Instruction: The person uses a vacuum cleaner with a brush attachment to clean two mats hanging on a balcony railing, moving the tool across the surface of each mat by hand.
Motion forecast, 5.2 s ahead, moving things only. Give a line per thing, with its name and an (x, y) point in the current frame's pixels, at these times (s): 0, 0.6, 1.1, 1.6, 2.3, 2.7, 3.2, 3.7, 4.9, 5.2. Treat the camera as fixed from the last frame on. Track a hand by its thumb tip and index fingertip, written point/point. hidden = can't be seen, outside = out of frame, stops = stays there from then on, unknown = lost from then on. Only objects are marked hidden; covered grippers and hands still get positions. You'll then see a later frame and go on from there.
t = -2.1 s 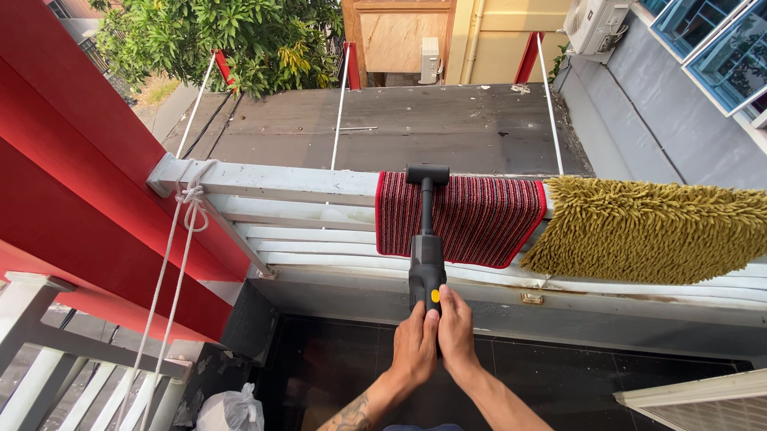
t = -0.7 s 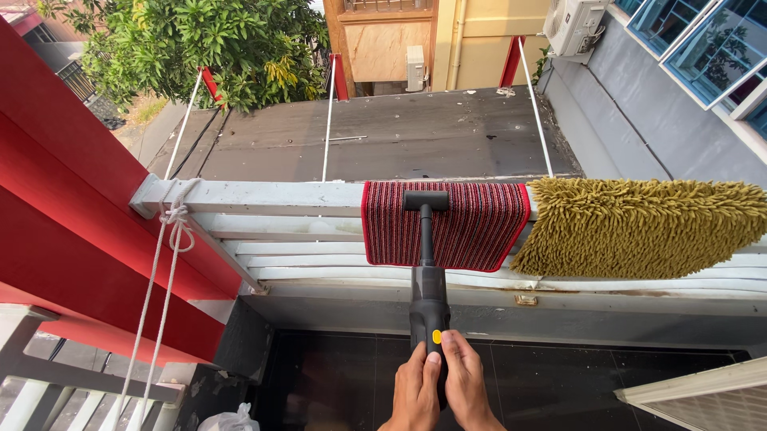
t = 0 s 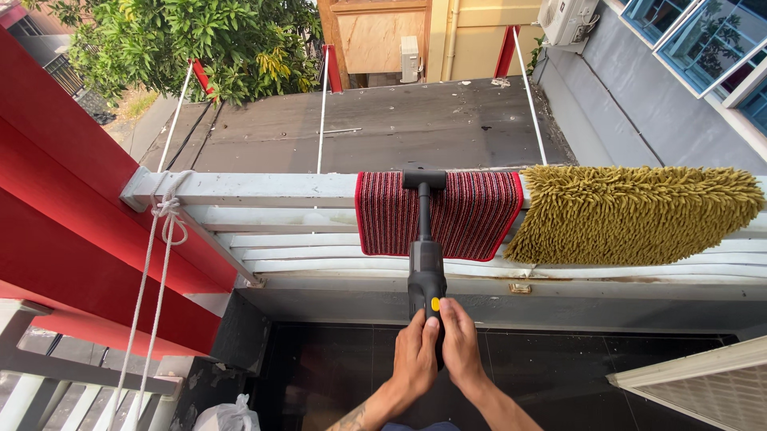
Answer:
black handheld vacuum cleaner: (425, 261) (434, 253) (436, 249) (444, 249) (466, 256) (476, 240) (482, 248) (478, 253) (485, 252) (501, 268)
left hand: (432, 317)/(436, 325) (437, 306)/(443, 311) (436, 299)/(444, 308) (449, 299)/(455, 305) (472, 314)/(479, 313) (481, 292)/(488, 295) (491, 299)/(497, 302) (481, 306)/(490, 307) (490, 301)/(490, 300) (510, 323)/(516, 329)
right hand: (447, 302)/(430, 311) (452, 291)/(436, 303) (452, 287)/(437, 302) (462, 286)/(449, 301) (486, 296)/(473, 312) (491, 276)/(479, 295) (500, 283)/(489, 301) (495, 289)/(484, 306) (501, 289)/(490, 301) (519, 314)/(502, 319)

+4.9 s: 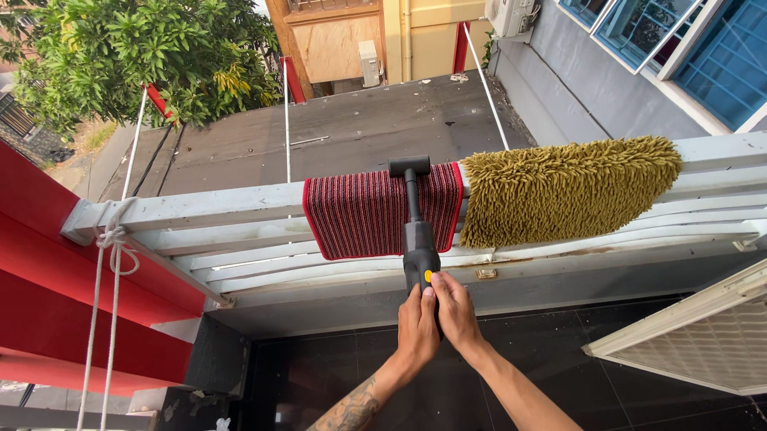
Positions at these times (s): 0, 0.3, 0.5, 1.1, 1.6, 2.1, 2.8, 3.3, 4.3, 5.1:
black handheld vacuum cleaner: (418, 241) (433, 253) (434, 231) (450, 236) (457, 235) (471, 228) (474, 234) (476, 225) (485, 231) (473, 244)
left hand: (425, 287)/(429, 286) (443, 305)/(452, 310) (444, 279)/(454, 288) (462, 280)/(464, 290) (470, 284)/(474, 294) (483, 273)/(487, 283) (486, 284)/(487, 289) (486, 269)/(491, 281) (503, 279)/(506, 284) (487, 295)/(493, 299)
right hand: (436, 274)/(429, 287) (453, 295)/(441, 302) (451, 263)/(442, 278) (469, 271)/(458, 285) (474, 271)/(465, 288) (488, 261)/(479, 280) (493, 270)/(483, 287) (491, 257)/(484, 276) (503, 264)/(498, 282) (491, 277)/(484, 294)

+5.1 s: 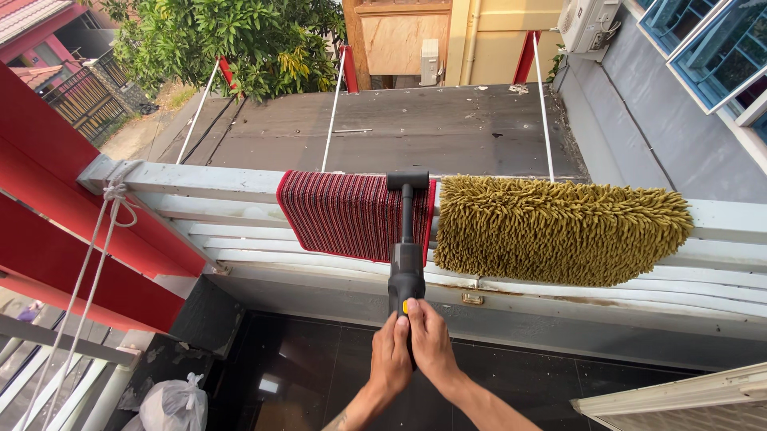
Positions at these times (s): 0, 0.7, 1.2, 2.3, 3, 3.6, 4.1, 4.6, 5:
black handheld vacuum cleaner: (406, 263) (377, 278) (368, 270) (338, 265) (318, 277) (294, 276) (285, 264) (287, 257) (287, 241)
left hand: (401, 318)/(412, 324) (368, 333)/(381, 333) (358, 324)/(372, 324) (326, 317)/(339, 322) (301, 331)/(316, 332) (274, 333)/(291, 334) (265, 319)/(281, 326) (270, 309)/(284, 316) (277, 290)/(288, 300)
right hand: (413, 302)/(408, 316) (385, 320)/(377, 335) (375, 308)/(365, 323) (344, 300)/(336, 313) (323, 313)/(315, 327) (298, 314)/(290, 325) (286, 301)/(277, 309) (286, 292)/(281, 305) (293, 272)/(287, 287)

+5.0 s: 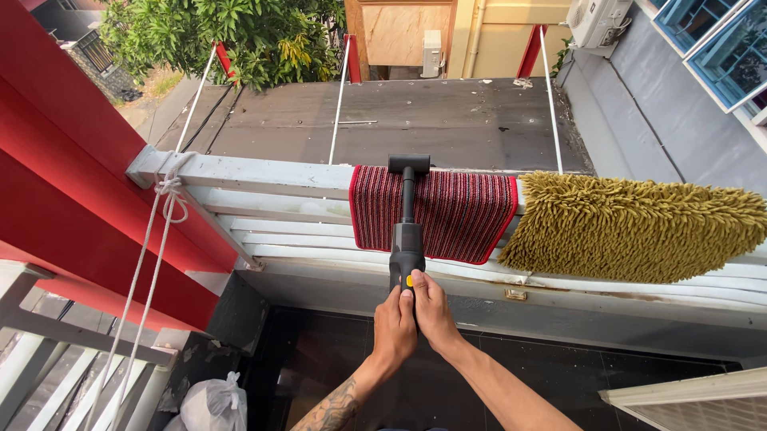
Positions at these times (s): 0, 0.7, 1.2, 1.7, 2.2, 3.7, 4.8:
black handheld vacuum cleaner: (407, 242) (394, 254) (373, 233) (360, 234) (354, 249) (352, 259) (367, 250)
left hand: (405, 292)/(411, 303) (392, 306)/(399, 304) (365, 282)/(373, 294) (353, 281)/(360, 296) (346, 301)/(357, 309) (341, 326)/(346, 311) (357, 315)/(367, 309)
right hand: (417, 274)/(403, 289) (405, 289)/(389, 300) (379, 261)/(367, 278) (370, 263)/(352, 274) (366, 282)/(347, 292) (363, 303)/(351, 308) (375, 294)/(363, 305)

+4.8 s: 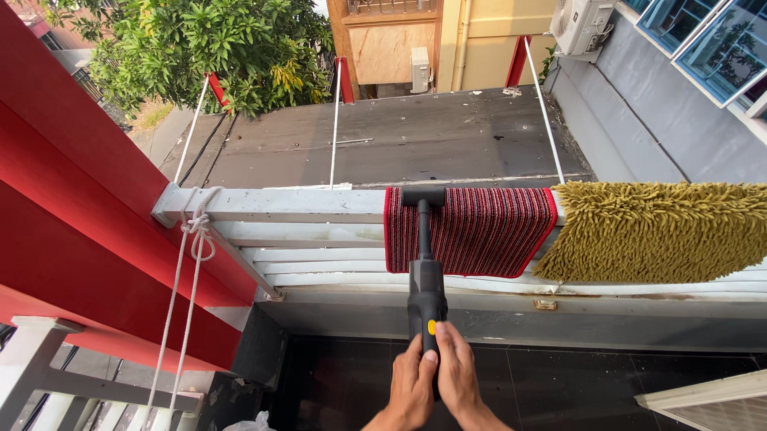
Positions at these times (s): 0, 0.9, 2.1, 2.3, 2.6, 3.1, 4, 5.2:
black handheld vacuum cleaner: (427, 280) (443, 270) (456, 267) (463, 298) (471, 267) (483, 270) (523, 300) (559, 293)
left hand: (430, 351)/(436, 343) (449, 331)/(454, 332) (459, 324)/(468, 323) (471, 371)/(481, 364) (476, 325)/(485, 324) (489, 328)/(497, 331) (537, 373)/(544, 361) (575, 357)/(576, 346)
right hand: (443, 326)/(429, 338) (458, 309)/(447, 327) (472, 302)/(459, 318) (481, 345)/(467, 363) (489, 306)/(475, 324) (502, 310)/(487, 324) (546, 345)/(528, 359) (585, 336)/(567, 350)

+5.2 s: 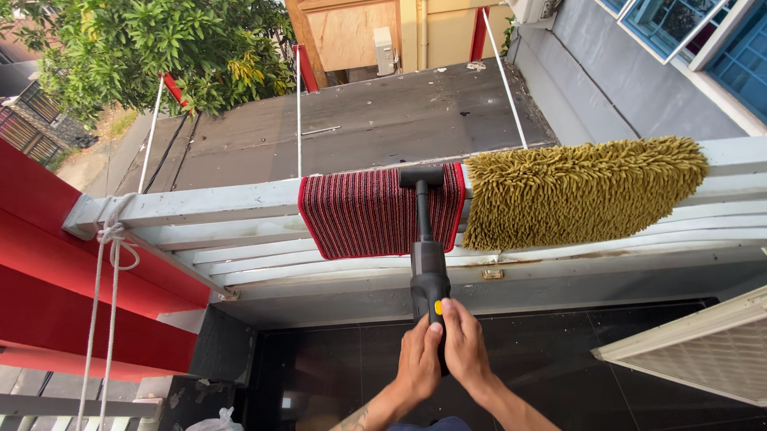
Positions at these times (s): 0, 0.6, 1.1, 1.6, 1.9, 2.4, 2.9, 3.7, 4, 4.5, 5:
black handheld vacuum cleaner: (428, 263) (426, 254) (430, 274) (451, 275) (469, 254) (477, 257) (454, 274) (451, 289) (451, 286) (446, 270) (433, 265)
left hand: (435, 323)/(444, 312) (431, 309)/(442, 307) (431, 335)/(443, 334) (456, 337)/(464, 333) (476, 307)/(483, 309) (485, 316)/(485, 328) (370, 277)/(362, 279) (301, 209)/(309, 217) (296, 169)/(303, 175) (309, 182)/(302, 187) (296, 188)/(288, 179)
right hand: (448, 302)/(438, 317) (447, 290)/(437, 299) (448, 313)/(440, 319) (467, 313)/(458, 321) (486, 282)/(476, 289) (487, 293)/(486, 308) (462, 319)/(453, 336) (459, 334)/(453, 359) (460, 334)/(453, 359) (463, 321)/(449, 324) (457, 305)/(432, 301)

